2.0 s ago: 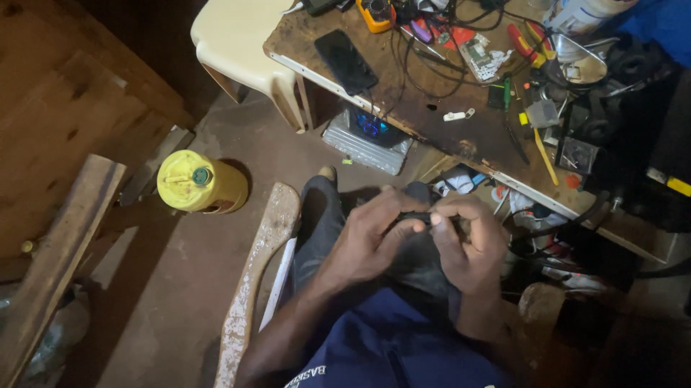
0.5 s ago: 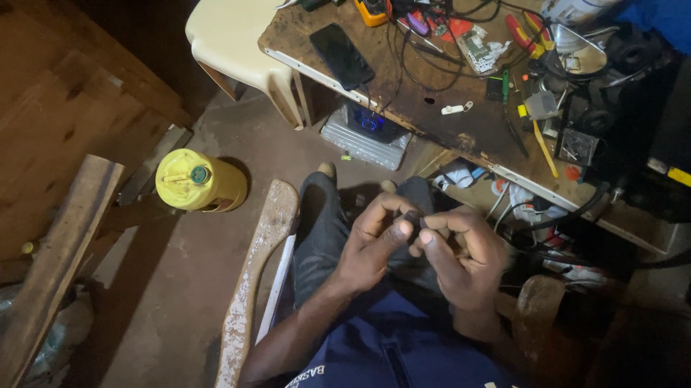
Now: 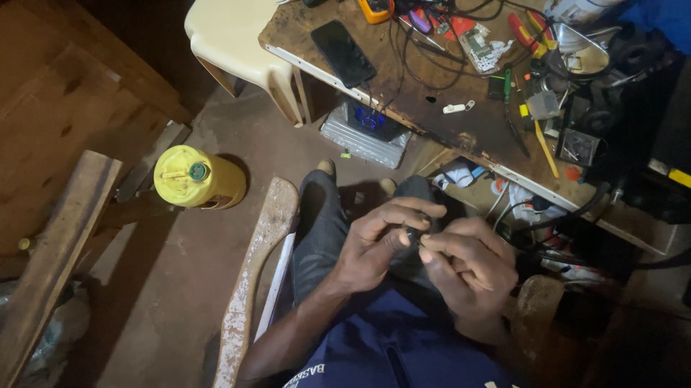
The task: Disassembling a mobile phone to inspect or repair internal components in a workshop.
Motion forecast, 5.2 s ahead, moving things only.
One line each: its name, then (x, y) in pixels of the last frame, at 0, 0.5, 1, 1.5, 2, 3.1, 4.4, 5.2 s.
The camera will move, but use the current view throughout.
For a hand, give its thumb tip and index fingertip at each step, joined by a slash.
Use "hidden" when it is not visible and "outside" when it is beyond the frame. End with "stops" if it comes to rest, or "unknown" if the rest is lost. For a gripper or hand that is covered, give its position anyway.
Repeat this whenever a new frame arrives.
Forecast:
left hand: (407, 235)/(426, 228) (409, 241)/(424, 231) (413, 246)/(419, 233) (415, 248)/(413, 243) (416, 243)/(415, 227) (388, 232)/(401, 237) (402, 232)/(415, 232) (407, 226)/(416, 228)
right hand: (428, 250)/(426, 240) (428, 253)/(429, 242) (433, 253)/(435, 241) (428, 248)/(430, 238) (429, 243)/(429, 234) (417, 241)/(415, 236) (410, 240)/(409, 223) (405, 237)/(418, 230)

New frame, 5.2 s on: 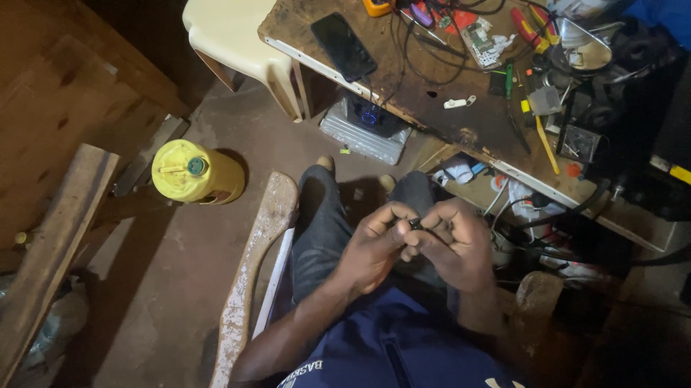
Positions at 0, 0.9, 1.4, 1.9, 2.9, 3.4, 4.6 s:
small black device casing: (415, 224) (416, 226) (416, 231) (380, 217) (385, 213) stops
left hand: (409, 220)/(418, 222) (407, 220)/(419, 225) (412, 230)/(427, 231) (368, 210)/(384, 205) (379, 218)/(388, 211) (375, 210)/(385, 206) (371, 199)/(383, 199)
right hand: (407, 231)/(420, 224) (408, 241)/(420, 228) (426, 232)/(429, 217) (431, 232)/(417, 221) (398, 230)/(396, 238) (392, 223)/(384, 226) (412, 227)/(406, 219)

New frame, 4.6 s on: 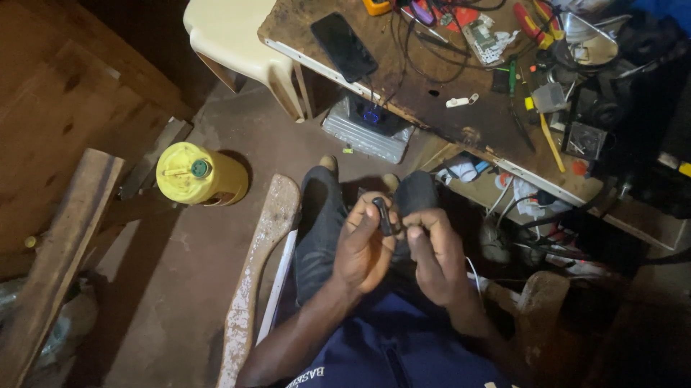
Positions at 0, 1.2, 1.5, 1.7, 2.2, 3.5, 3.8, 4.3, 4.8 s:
small black device casing: (383, 217) (389, 224) (391, 229) (391, 229) (390, 228) (388, 233) stops
black plastic device cover: hidden (407, 220) (407, 226) (406, 227) (404, 227) (411, 233) (410, 234) (405, 234) (404, 232)
left hand: (372, 205)/(384, 204) (376, 215)/(393, 210) (377, 219)/(396, 216) (376, 222)/(396, 216) (376, 222)/(396, 214) (373, 226)/(393, 217) (374, 229)/(392, 218) stops
right hand: (413, 232)/(408, 224) (417, 231)/(419, 238) (414, 235)/(418, 244) (414, 237)/(417, 244) (413, 237)/(413, 246) (418, 242)/(426, 254) (417, 242)/(425, 254) (412, 247)/(422, 254) (412, 246)/(421, 253)

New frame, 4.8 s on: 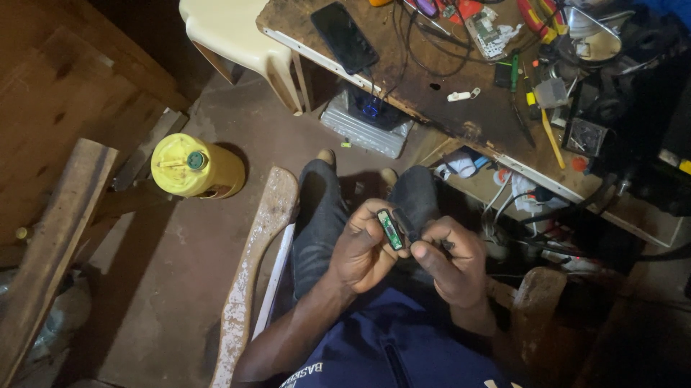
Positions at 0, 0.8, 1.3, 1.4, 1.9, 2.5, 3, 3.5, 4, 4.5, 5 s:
small black device casing: (390, 230) (383, 230) (382, 219) (383, 217) (378, 224) (393, 224) (395, 228) (398, 231) (399, 225) (401, 229) (391, 238)
black plastic device cover: (406, 227) (404, 226) (457, 178) (471, 150) (469, 119) hidden hidden hidden hidden hidden hidden
small green circuit board: (390, 231) (383, 230) (383, 220) (383, 217) (378, 225) (394, 226) (396, 229) (399, 234) (399, 242) (406, 242) (411, 245)
left hand: (375, 227)/(391, 216) (370, 226)/(387, 217) (370, 210)/(386, 205) (372, 208)/(387, 204) (366, 217)/(379, 211) (385, 221)/(397, 212) (388, 230)/(397, 222) (390, 226)/(397, 219) (392, 231)/(401, 227) (393, 233)/(396, 222) (399, 243)/(394, 226)
right hand: (414, 242)/(423, 249) (414, 241)/(424, 249) (460, 197)/(458, 201) (475, 170)/(473, 175) (477, 120)/(480, 132) (444, 207)/(433, 194) (414, 241)/(411, 229) (417, 239)/(409, 233) (415, 241)/(407, 234) (432, 234)/(420, 233) (415, 249)/(417, 240)

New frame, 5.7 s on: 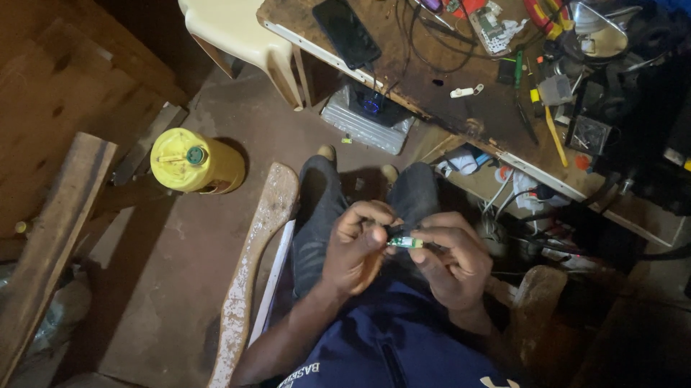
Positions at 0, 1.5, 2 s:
small green circuit board: (405, 242) (420, 251) (419, 250)
left hand: (383, 230)/(388, 223) (394, 234)/(406, 224) (394, 236)/(403, 229)
right hand: (415, 248)/(415, 234) (433, 257)/(430, 239) (436, 256)/(432, 240)

